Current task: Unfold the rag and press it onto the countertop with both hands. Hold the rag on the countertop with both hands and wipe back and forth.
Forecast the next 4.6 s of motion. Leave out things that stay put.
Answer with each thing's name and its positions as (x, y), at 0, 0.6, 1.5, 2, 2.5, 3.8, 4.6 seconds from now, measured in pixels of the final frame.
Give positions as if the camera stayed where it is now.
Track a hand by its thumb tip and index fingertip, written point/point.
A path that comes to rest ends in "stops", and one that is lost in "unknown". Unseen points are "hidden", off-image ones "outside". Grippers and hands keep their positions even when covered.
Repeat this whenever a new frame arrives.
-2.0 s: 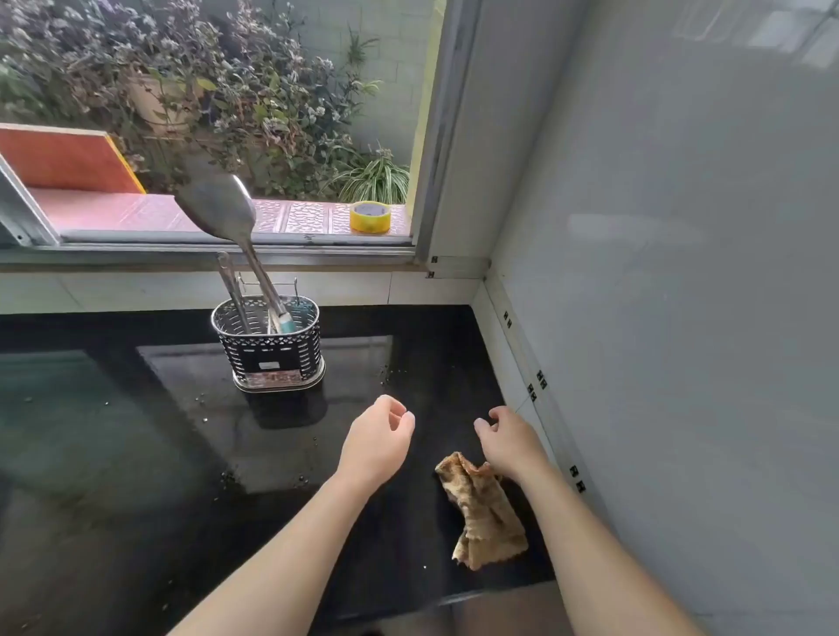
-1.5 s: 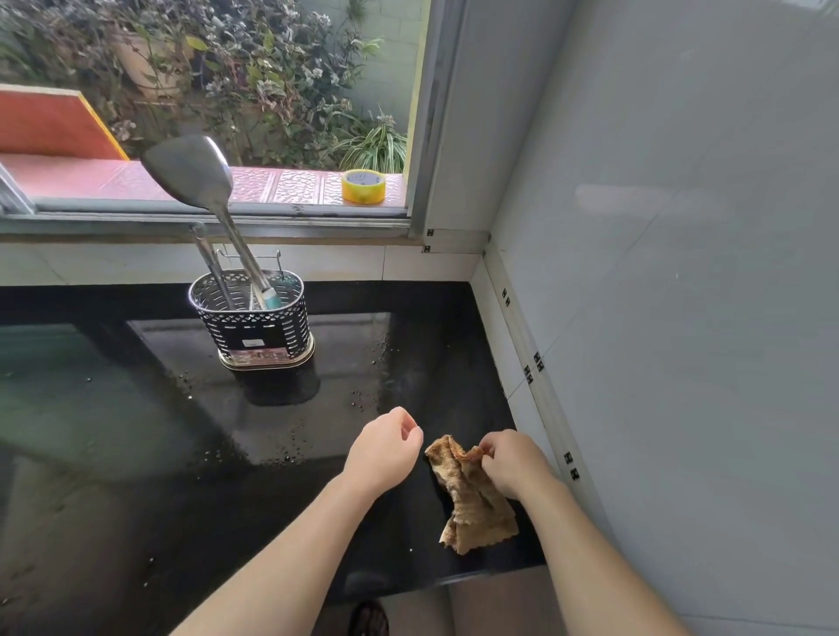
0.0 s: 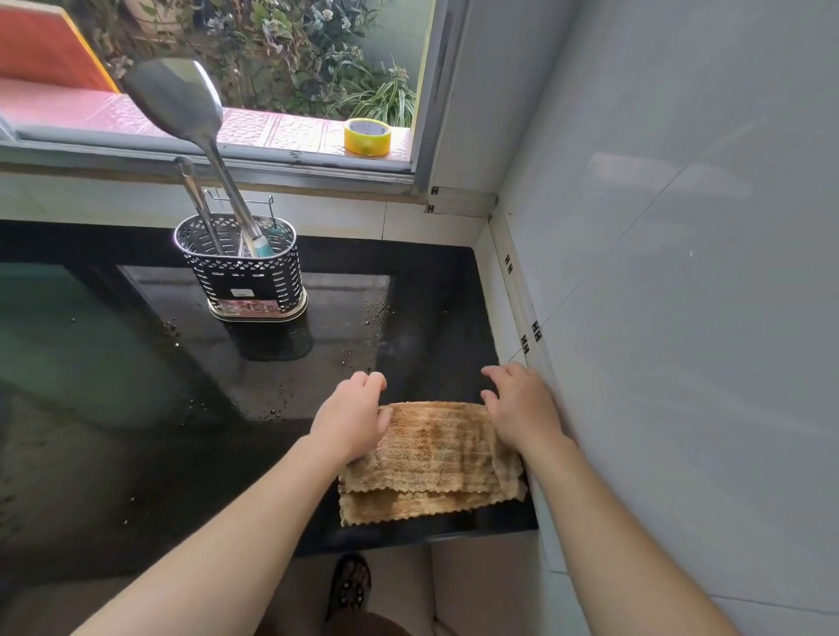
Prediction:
tan cleaning rag: (430, 462) (429, 455) (426, 486) (426, 462) (418, 356) (410, 265) (421, 359)
left hand: (389, 402)/(382, 390) (423, 468)/(404, 423) (417, 476)/(390, 434) (417, 444)/(388, 412) (409, 345)/(381, 321) (406, 256)/(383, 238) (420, 346)/(396, 320)
right hand: (485, 386)/(483, 369) (445, 445)/(467, 408) (453, 466)/(484, 442) (440, 444)/(486, 428) (427, 342)/(467, 328) (418, 256)/(452, 245) (433, 342)/(468, 324)

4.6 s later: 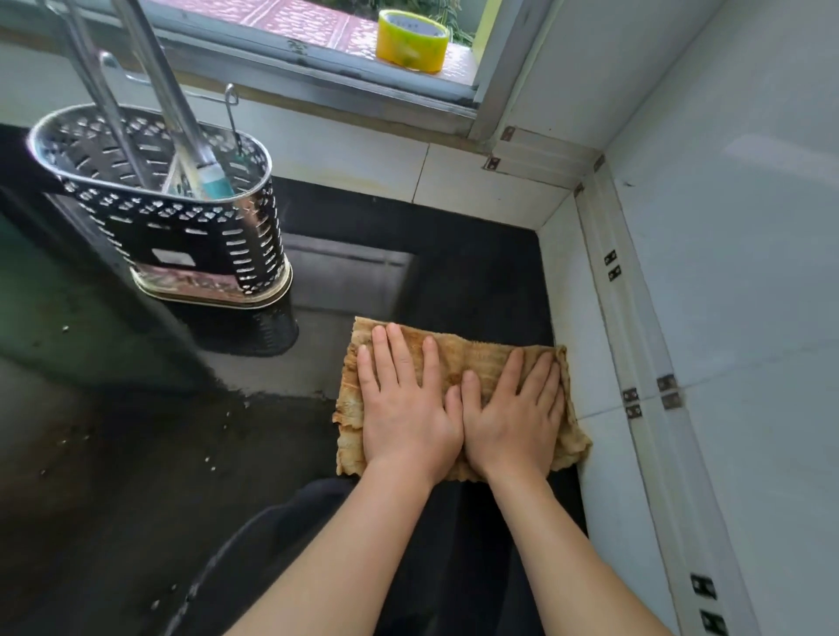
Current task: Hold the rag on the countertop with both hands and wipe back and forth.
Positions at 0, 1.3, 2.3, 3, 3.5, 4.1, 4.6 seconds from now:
tan cleaning rag: (458, 405) (355, 618) (403, 323) (405, 254) (409, 288) (367, 471) (267, 635)
left hand: (454, 378)/(422, 330) (326, 586)/(298, 500) (385, 288)/(356, 251) (388, 221)/(361, 192) (392, 261)/(363, 227) (341, 441)/(314, 381) (230, 603)/(207, 515)
right hand: (474, 373)/(527, 348) (367, 560)/(455, 512) (405, 286)/(464, 272) (405, 221)/(465, 214) (406, 258)/(462, 240) (370, 431)/(441, 397) (284, 581)/(377, 525)

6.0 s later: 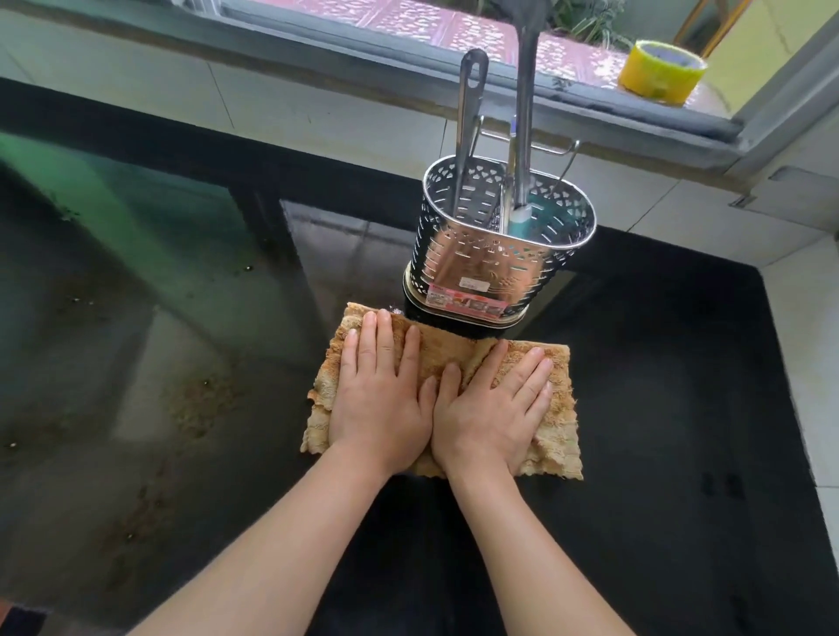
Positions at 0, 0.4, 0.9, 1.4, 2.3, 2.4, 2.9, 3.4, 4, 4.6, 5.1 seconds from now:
tan cleaning rag: (444, 397) (443, 385) (434, 401) (380, 529) (229, 541) (233, 518) (256, 404) (287, 298) (318, 218) (322, 208) (281, 302)
left hand: (431, 367)/(406, 321) (433, 354)/(411, 308) (423, 376)/(409, 328) (361, 504)/(351, 433) (198, 516)/(206, 438) (206, 488)/(213, 418) (235, 375)/(239, 322) (268, 264)/(271, 228) (302, 177)/(303, 156) (306, 179)/(304, 154) (262, 275)/(265, 234)
right hand: (460, 363)/(513, 339) (453, 351)/(505, 327) (440, 372)/(484, 337) (393, 491)/(452, 447) (245, 499)/(332, 457) (248, 475)/(333, 436) (274, 368)/(345, 342) (302, 267)/(362, 250) (330, 191)/(382, 177) (322, 183)/(371, 166) (285, 276)/(336, 252)

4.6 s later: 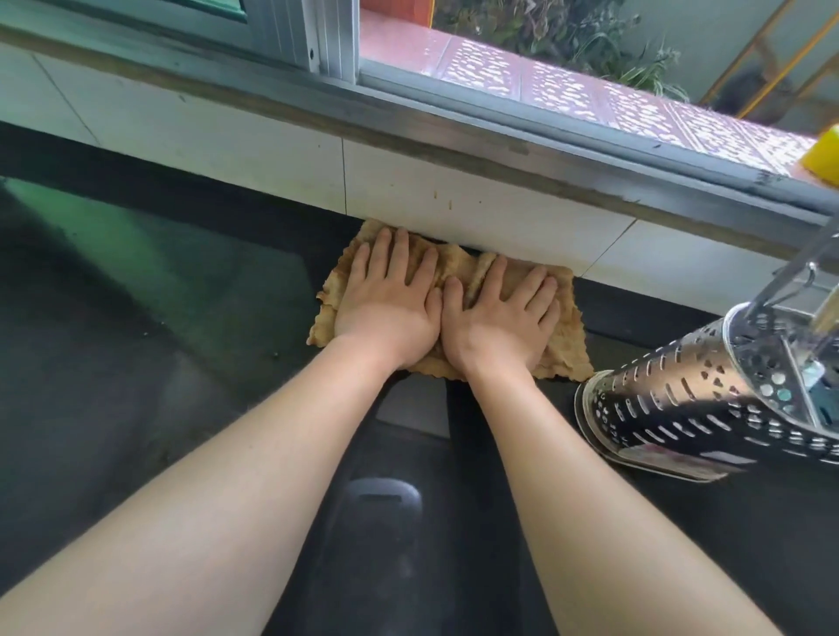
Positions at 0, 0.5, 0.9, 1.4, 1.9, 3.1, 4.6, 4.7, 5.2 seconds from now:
tan cleaning rag: (450, 308) (425, 448) outside outside outside (288, 359) (259, 375) (244, 419) outside
left hand: (440, 278)/(427, 241) (411, 420)/(402, 356) outside/(361, 534) outside outside (265, 317)/(263, 269) (231, 343)/(234, 290) (218, 387)/(223, 326) outside/(96, 541)
right hand: (456, 281)/(505, 257) (438, 419)/(490, 380) (404, 631)/(477, 559) outside outside (304, 320)/(377, 301) (264, 344)/(320, 303) (253, 386)/(311, 341) outside/(232, 557)

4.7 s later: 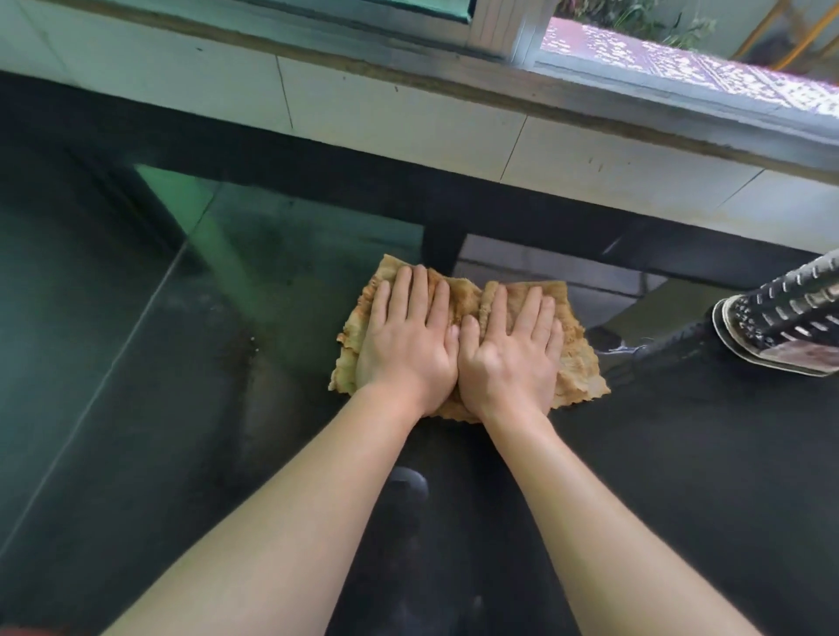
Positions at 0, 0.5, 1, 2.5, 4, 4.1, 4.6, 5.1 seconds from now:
tan cleaning rag: (465, 345) (446, 522) (373, 576) (413, 215) (376, 527) (359, 542) (243, 573) (200, 498)
left hand: (455, 318)/(436, 275) (428, 498)/(414, 422) (344, 559)/(339, 466) (402, 175)/(380, 153) (349, 501)/(344, 421) (327, 521)/(329, 433) (195, 541)/(197, 454) (157, 463)/(150, 392)
right hand: (475, 318)/(507, 283) (461, 488)/(504, 433) (390, 533)/(454, 476) (419, 189)/(465, 173) (390, 491)/(449, 441) (375, 504)/(437, 454) (252, 522)/(335, 465) (215, 449)/(293, 402)

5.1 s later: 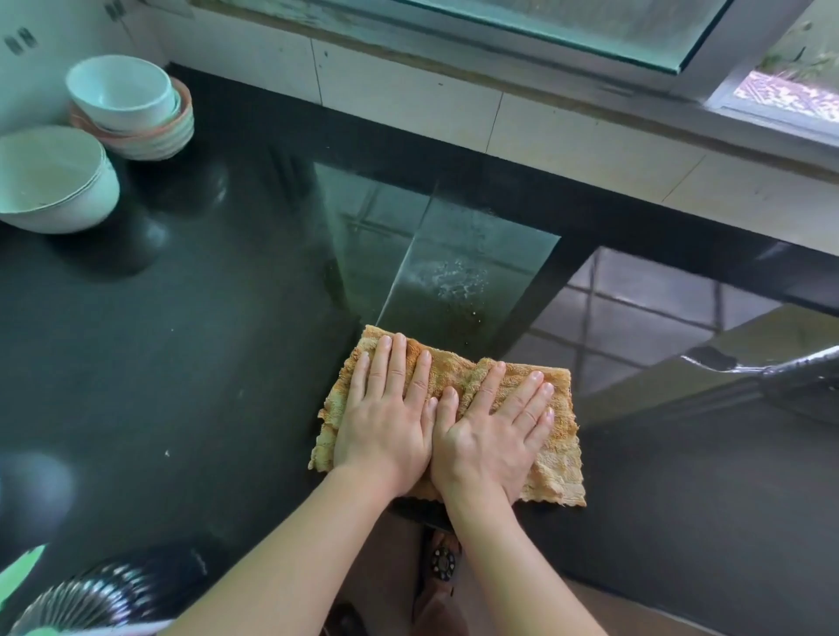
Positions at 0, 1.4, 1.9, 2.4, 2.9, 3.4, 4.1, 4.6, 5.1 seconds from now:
tan cleaning rag: (450, 424) (445, 214) (418, 204) (413, 201) (516, 233) (666, 283) (762, 329) (644, 297) (457, 255)
left hand: (431, 391)/(417, 341) (431, 184)/(401, 175) (409, 185)/(381, 168) (404, 190)/(369, 175) (514, 226)/(475, 208) (670, 274)/(627, 251) (758, 310)/(715, 281) (632, 281)/(594, 252) (440, 242)/(400, 221)
right hand: (457, 390)/(507, 364) (439, 186)/(460, 161) (414, 175)/(418, 148) (402, 176)/(393, 150) (511, 209)/(495, 182) (665, 257)/(651, 225) (762, 304)/(755, 270) (638, 271)/(647, 237) (443, 228)/(451, 193)

